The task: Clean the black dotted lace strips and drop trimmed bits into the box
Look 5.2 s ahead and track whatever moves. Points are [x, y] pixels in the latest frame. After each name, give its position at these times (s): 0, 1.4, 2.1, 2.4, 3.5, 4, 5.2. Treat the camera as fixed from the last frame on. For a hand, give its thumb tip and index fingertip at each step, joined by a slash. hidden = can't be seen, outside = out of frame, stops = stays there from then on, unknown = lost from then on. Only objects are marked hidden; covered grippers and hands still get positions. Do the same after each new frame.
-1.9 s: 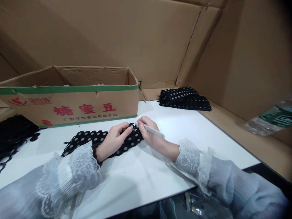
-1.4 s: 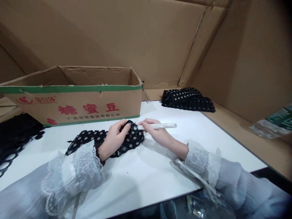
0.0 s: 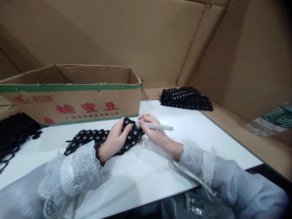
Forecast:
black dotted lace strip: [107, 139] [103, 139] [103, 139] [104, 139] [106, 143] [128, 130] [81, 102]
white pen-shaped cutter: [155, 126] [156, 123] [157, 125] [150, 137] [159, 107] stops
left hand: [132, 124]/[130, 127] [127, 123]/[124, 116] [134, 126]/[133, 124] [135, 127]/[135, 126] [78, 139]/[85, 131] [90, 127]/[92, 118] [84, 68]/[90, 53]
right hand: [141, 120]/[143, 128] [141, 121]/[141, 128] [142, 123]/[138, 128] [139, 126]/[139, 128] [140, 137]/[136, 124] [159, 124]/[159, 124] [91, 50]/[97, 72]

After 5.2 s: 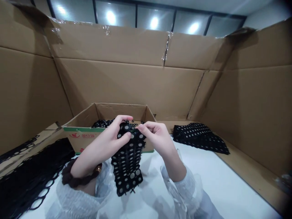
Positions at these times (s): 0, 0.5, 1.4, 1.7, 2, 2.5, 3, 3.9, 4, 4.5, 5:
black dotted lace strip: [128, 157] [118, 151] [120, 147] [121, 143] [121, 144] [123, 146] [119, 144] [121, 138] [121, 140] [119, 139] [121, 142]
left hand: [131, 133]/[134, 120] [118, 122]/[117, 108] [124, 126]/[121, 109] [119, 122]/[117, 108] [124, 123]/[120, 108] [125, 125]/[122, 110] [123, 116]/[119, 117] [120, 117]/[115, 107] [119, 116]/[115, 107] [120, 118]/[112, 106] [125, 120]/[124, 111]
right hand: [139, 125]/[137, 132] [163, 105]/[159, 103] [163, 104]/[157, 107] [141, 114]/[140, 114] [123, 123]/[118, 115] [142, 109]/[136, 109] [133, 113]/[129, 112] [125, 120]/[124, 106] [121, 124]/[117, 115] [117, 124]/[117, 117] [131, 111]/[130, 113]

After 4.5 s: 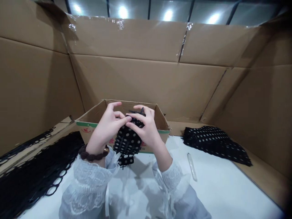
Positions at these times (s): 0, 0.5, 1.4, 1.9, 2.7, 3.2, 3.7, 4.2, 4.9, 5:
black dotted lace strip: [129, 138] [131, 141] [132, 141] [128, 138] [120, 140] [130, 138] [125, 134] [127, 142] [125, 135] [126, 135]
left hand: [131, 117]/[123, 104] [136, 119]/[135, 109] [135, 122]/[131, 107] [129, 121]/[129, 108] [127, 124]/[129, 105] [134, 126]/[136, 109] [127, 121]/[129, 108] [127, 124]/[135, 106] [132, 117]/[130, 105] [131, 115]/[127, 105]
right hand: [128, 123]/[128, 115] [143, 110]/[141, 112] [135, 117]/[133, 117] [150, 115]/[150, 109] [161, 108]/[158, 107] [135, 122]/[134, 120] [152, 111]/[150, 115] [133, 122]/[132, 119] [133, 121]/[133, 107] [131, 120]/[131, 111]

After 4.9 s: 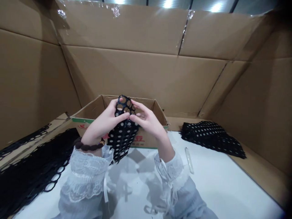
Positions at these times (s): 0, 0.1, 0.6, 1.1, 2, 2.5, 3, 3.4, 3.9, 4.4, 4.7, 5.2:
black dotted lace strip: [123, 131] [123, 131] [126, 134] [129, 131] [123, 132] [128, 132] [127, 130] [130, 134] [124, 127] [121, 130] [126, 120] [138, 137]
left hand: [130, 112]/[127, 100] [128, 110]/[124, 99] [130, 116]/[127, 99] [130, 115]/[129, 95] [130, 114]/[128, 117] [133, 117]/[131, 123] [129, 117]/[127, 107] [132, 121]/[132, 114] [126, 117]/[126, 111] [124, 118]/[126, 111] [125, 109]/[121, 100] [126, 112]/[117, 91]
right hand: [131, 116]/[131, 102] [129, 116]/[128, 105] [129, 117]/[125, 111] [130, 113]/[128, 117] [142, 108]/[141, 104] [156, 100]/[151, 102] [134, 119]/[131, 109] [139, 108]/[139, 114] [133, 105]/[133, 114] [166, 96]/[163, 97] [133, 107]/[132, 115] [138, 109]/[141, 121]

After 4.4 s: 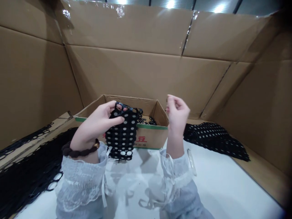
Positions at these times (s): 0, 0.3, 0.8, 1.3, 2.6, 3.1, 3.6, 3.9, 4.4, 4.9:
black dotted lace strip: [122, 131] [127, 120] [140, 139] [153, 143] [148, 140] [152, 142] [148, 142] [153, 140] [150, 145] [154, 138]
left hand: [126, 119]/[128, 111] [126, 110]/[123, 100] [128, 113]/[119, 91] [121, 102]/[123, 104] [141, 117]/[138, 106] [121, 103]/[122, 103] [140, 115]/[141, 116] [124, 109]/[125, 103] [137, 111]/[135, 119] [107, 99]/[115, 103]
right hand: [169, 97]/[165, 97] [135, 108]/[134, 116] [140, 110]/[143, 123] [156, 128]/[151, 133] [149, 122]/[152, 128] [151, 121]/[153, 127] [148, 126]/[149, 124] [156, 121]/[158, 119] [151, 123]/[152, 120] [151, 123]/[152, 121]

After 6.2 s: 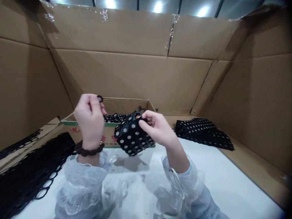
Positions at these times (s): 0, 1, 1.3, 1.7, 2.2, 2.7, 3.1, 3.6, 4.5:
black dotted lace strip: [134, 133] [142, 134] [138, 134] [145, 130] [138, 132] [142, 129] [137, 129] [143, 128] [138, 132]
left hand: [100, 99]/[106, 101] [118, 109]/[118, 107] [130, 115]/[132, 117] [117, 108]/[118, 106] [123, 106]/[124, 105] [121, 106]/[123, 101] [121, 105]/[124, 108] [131, 117]/[133, 114] [138, 121]/[138, 115]
right hand: [138, 121]/[141, 122] [145, 113]/[148, 112] [140, 116]/[143, 114] [148, 113]/[150, 111] [143, 115]/[146, 114] [147, 110]/[151, 110] [137, 121]/[143, 110] [141, 116]/[148, 107] [138, 117]/[141, 109]

